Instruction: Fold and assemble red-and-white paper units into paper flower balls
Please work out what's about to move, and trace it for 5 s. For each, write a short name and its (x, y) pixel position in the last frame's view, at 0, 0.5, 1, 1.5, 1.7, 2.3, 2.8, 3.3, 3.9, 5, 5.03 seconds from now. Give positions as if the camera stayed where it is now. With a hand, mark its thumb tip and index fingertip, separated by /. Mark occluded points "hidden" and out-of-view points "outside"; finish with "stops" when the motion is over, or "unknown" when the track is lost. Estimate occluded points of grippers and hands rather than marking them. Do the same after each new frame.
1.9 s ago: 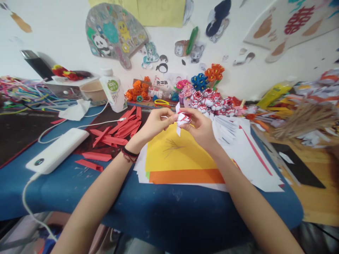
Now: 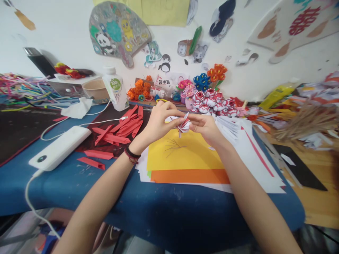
red-and-white paper flower ball: (184, 124) (182, 120) (182, 123) (183, 121) (184, 120) (184, 133) (183, 134) (182, 127) (183, 131) (184, 124) (184, 125)
left hand: (185, 118)/(184, 116) (178, 122)/(178, 124) (181, 122)/(180, 127) (179, 123)/(179, 128) (182, 121)/(181, 123) (185, 121)/(180, 124) (184, 127)/(181, 129) (179, 124)/(178, 123) (179, 129)/(179, 129) (178, 119)/(175, 121) (178, 120)/(175, 121)
right hand: (186, 126)/(183, 117) (179, 125)/(181, 115) (185, 122)/(182, 123) (184, 124)/(182, 123) (186, 121)/(185, 125) (185, 125)/(187, 125) (184, 127)/(186, 127) (183, 122)/(185, 122) (184, 127)/(184, 128) (179, 129)/(182, 120) (179, 130)/(181, 120)

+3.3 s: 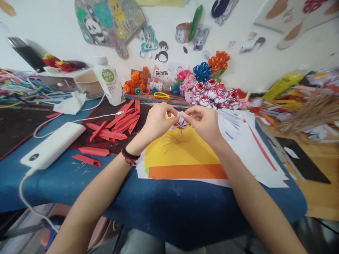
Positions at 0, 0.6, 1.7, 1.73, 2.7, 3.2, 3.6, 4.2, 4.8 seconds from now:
red-and-white paper flower ball: (181, 121) (181, 126) (183, 118) (183, 118) (185, 114) (186, 119) (186, 121) (187, 120) (188, 116)
left hand: (178, 117)/(176, 117) (178, 123)/(177, 124) (177, 113)/(173, 114) (177, 113)/(173, 114) (180, 111)/(177, 113) (186, 117)/(181, 119) (186, 118)/(181, 119) (181, 119)/(179, 121) (188, 110)/(178, 115)
right hand: (182, 115)/(184, 116) (183, 120)/(183, 122) (177, 124)/(180, 114) (177, 124)/(180, 114) (178, 121)/(184, 111) (183, 126)/(184, 114) (184, 125)/(183, 109) (182, 125)/(181, 113) (189, 112)/(184, 122)

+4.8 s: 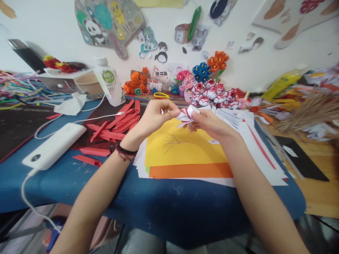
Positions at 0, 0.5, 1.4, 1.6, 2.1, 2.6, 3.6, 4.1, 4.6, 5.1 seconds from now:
red-and-white paper flower ball: (188, 116) (188, 116) (192, 117) (192, 116) (194, 117) (195, 119) stops
left hand: (187, 110)/(178, 115) (187, 106)/(177, 112) (190, 121)/(183, 120) (188, 115)/(183, 118) (188, 116)/(186, 118) (187, 119)/(188, 121) (189, 119)/(187, 120) (191, 120)/(185, 119) (190, 117)/(185, 118) (194, 115)/(182, 116)
right hand: (189, 112)/(183, 122) (188, 115)/(183, 124) (188, 112)/(186, 122) (187, 110)/(186, 120) (189, 108)/(188, 122) stops

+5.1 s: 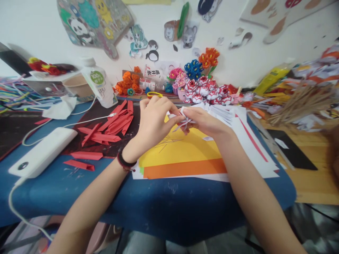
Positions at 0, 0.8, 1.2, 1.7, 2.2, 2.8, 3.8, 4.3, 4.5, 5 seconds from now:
red-and-white paper flower ball: (185, 120) (186, 120) (186, 122) (186, 115) (186, 114) (176, 113) (178, 125) (179, 124) (178, 126) (177, 121)
left hand: (185, 113)/(174, 115) (182, 117)/(173, 119) (187, 115)/(174, 119) (186, 112)/(177, 112) (186, 112)/(179, 113) (174, 112)/(173, 113) (179, 119)/(177, 120) (179, 119)/(175, 120) (181, 118)/(177, 121) (177, 106)/(171, 114)
right hand: (182, 109)/(180, 123) (189, 114)/(180, 125) (191, 116)/(180, 129) (190, 105)/(183, 121) (188, 101)/(184, 120) (176, 112)/(180, 112) (177, 118)/(182, 119) (177, 118)/(181, 119) (177, 118)/(181, 120) (178, 121)/(174, 124)

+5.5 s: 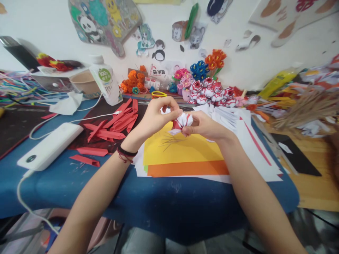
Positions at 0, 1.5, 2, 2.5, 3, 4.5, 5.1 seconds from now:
red-and-white paper flower ball: (182, 122) (192, 109) (191, 112) (191, 113) (188, 113) (180, 113) (181, 120)
left hand: (182, 110)/(177, 115) (189, 113)/(183, 107) (191, 115)/(186, 114) (191, 113)/(185, 107) (185, 108)/(184, 105) (177, 111)/(175, 115) (182, 113)/(181, 116)
right hand: (180, 132)/(178, 126) (200, 106)/(190, 96) (194, 101)/(184, 101) (193, 107)/(186, 95) (192, 101)/(185, 99) (180, 111)/(178, 111) (179, 115)/(187, 115)

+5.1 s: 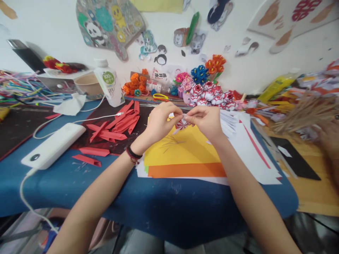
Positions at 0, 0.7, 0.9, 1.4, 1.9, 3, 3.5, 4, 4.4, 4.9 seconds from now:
red-and-white paper flower ball: (182, 122) (183, 130) (184, 132) (178, 121) (178, 122) (181, 124) (184, 120) (178, 116) (178, 115) (182, 114)
left hand: (182, 115)/(181, 118) (183, 121)/(182, 121) (182, 123)/(181, 124) (177, 116)/(176, 117) (177, 116)/(176, 118) (176, 121)/(176, 122) (181, 116)/(179, 117) (179, 113)/(177, 115) (178, 112)/(177, 115) (179, 109)/(175, 112)
right hand: (180, 117)/(188, 117) (181, 123)/(185, 123) (179, 122)/(184, 123) (178, 118)/(182, 121) (180, 119)/(184, 120) (181, 120)/(184, 121) (181, 115)/(185, 117) (179, 114)/(183, 116) (179, 115)/(182, 117) (190, 105)/(185, 104)

